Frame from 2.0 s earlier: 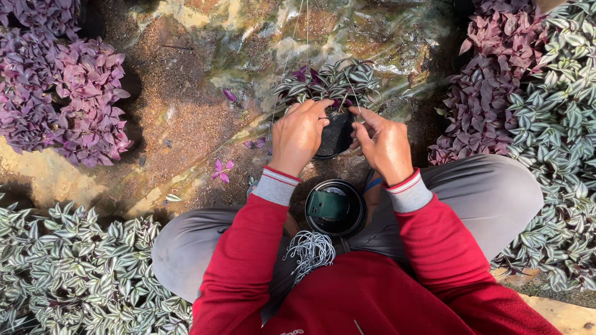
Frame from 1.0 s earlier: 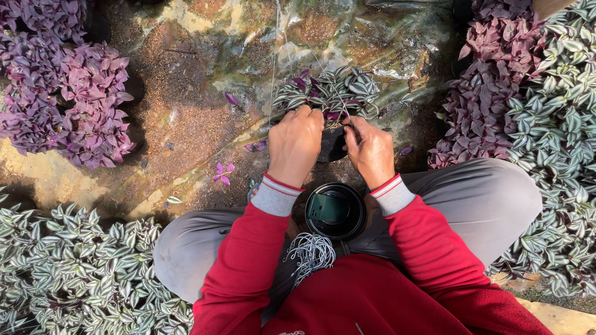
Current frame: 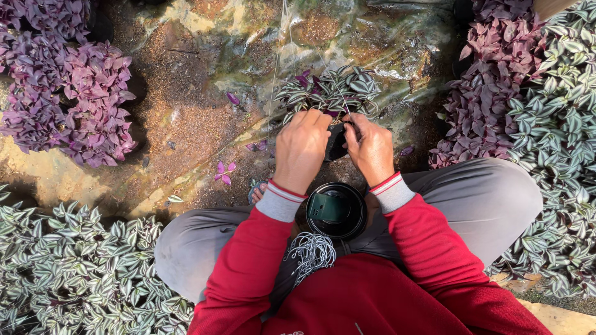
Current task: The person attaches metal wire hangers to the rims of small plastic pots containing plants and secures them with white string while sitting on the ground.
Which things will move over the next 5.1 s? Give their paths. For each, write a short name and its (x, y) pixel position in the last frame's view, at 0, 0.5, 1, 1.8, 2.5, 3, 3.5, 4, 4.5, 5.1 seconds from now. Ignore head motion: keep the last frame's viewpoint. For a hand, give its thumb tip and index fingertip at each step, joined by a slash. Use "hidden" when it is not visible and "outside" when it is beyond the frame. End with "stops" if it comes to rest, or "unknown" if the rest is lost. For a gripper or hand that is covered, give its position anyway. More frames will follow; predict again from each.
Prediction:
metal wire hanger: (304, 48) (303, 49) (301, 48) (308, 56) (301, 51) (296, 56) (291, 57) (288, 55) (291, 56) (313, 57)
left hand: (328, 132)/(326, 127) (333, 129)/(335, 119) (332, 126)/(339, 109) (338, 144)/(341, 110) (343, 143)/(339, 108) (341, 144)/(338, 110) (340, 144)/(336, 110) stops
right hand: (346, 126)/(346, 118) (343, 128)/(343, 115) (340, 131)/(342, 115) (338, 130)/(343, 113) (369, 111)/(362, 104) (362, 121)/(357, 105) (368, 123)/(371, 111) (409, 109)/(412, 101) (349, 130)/(343, 116) (337, 123)/(339, 118)

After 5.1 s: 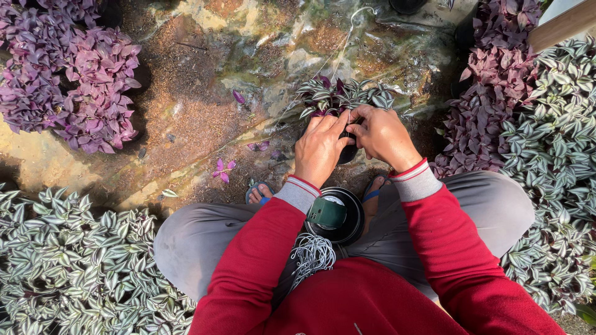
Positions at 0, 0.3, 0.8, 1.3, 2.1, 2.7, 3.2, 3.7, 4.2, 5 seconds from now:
small black pot with striped plant: (343, 114) (341, 113) (342, 113) (338, 116) (348, 137) (367, 154) (375, 148) (349, 126) (370, 145) (427, 137)
metal wire hanger: (333, 61) (328, 67) (378, 77) (376, 72) (351, 69) (327, 81) (341, 61) (351, 65) (431, 67) (423, 74)
left hand: (351, 143)/(348, 112) (349, 138)/(346, 113) (343, 134)/(346, 108) (355, 146)/(360, 133) outside (290, 83)/(284, 74) (277, 60)/(287, 62) (325, 40)/(320, 42) (390, 109)/(404, 103) (411, 121)/(414, 108)
right hand: (350, 127)/(351, 122) (350, 120)/(356, 122) (349, 132)/(352, 131) (364, 128)/(372, 130) (378, 144)/(393, 121) (393, 155)/(414, 112) (404, 155)/(420, 98) (376, 138)/(385, 102) (384, 143)/(389, 114) (353, 192)/(346, 188)

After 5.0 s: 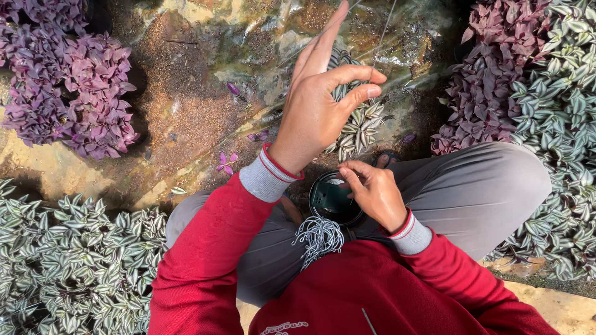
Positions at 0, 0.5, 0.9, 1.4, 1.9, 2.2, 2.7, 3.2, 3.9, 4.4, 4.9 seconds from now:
small black pot with striped plant: (352, 116) (352, 116) (352, 116) (352, 116) (352, 116) (341, 106) (354, 105) (362, 76) (388, 17) (377, 37) (376, 43)
metal wire hanger: (380, 42) (372, 29) (344, 10) (313, 24) (337, 24) (337, 24) (337, 24) (384, 24) (350, 26) (335, 20) (332, 18)
left hand: (378, 94)/(380, 80) (372, 83)/(370, 64) (334, 33)/(331, 18) (307, 48)/(321, 55) (302, 175)/(304, 164) (311, 160)/(306, 154) (313, 152)/(314, 150) (338, 99)/(337, 98) (339, 110)/(344, 97) (346, 108)/(343, 101) (347, 105)/(340, 108)
right hand: (344, 173)/(339, 170) (346, 182)/(342, 178) (341, 198)/(335, 195) (346, 182)/(342, 183) (344, 182)/(339, 183) (344, 182)/(339, 184) (347, 177)/(342, 178) (373, 115)/(368, 116) (356, 118)/(354, 99) (353, 118)/(353, 103) (352, 119)/(353, 106)

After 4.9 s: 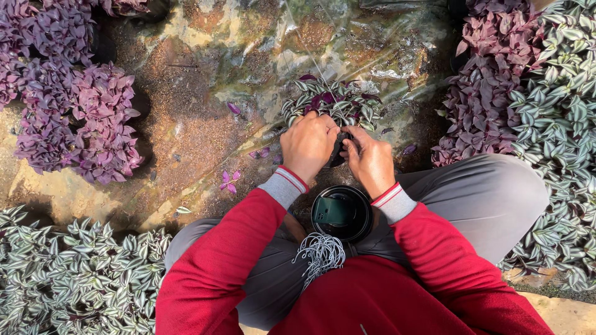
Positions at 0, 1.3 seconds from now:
metal wire hanger: (312, 58) (289, 51)

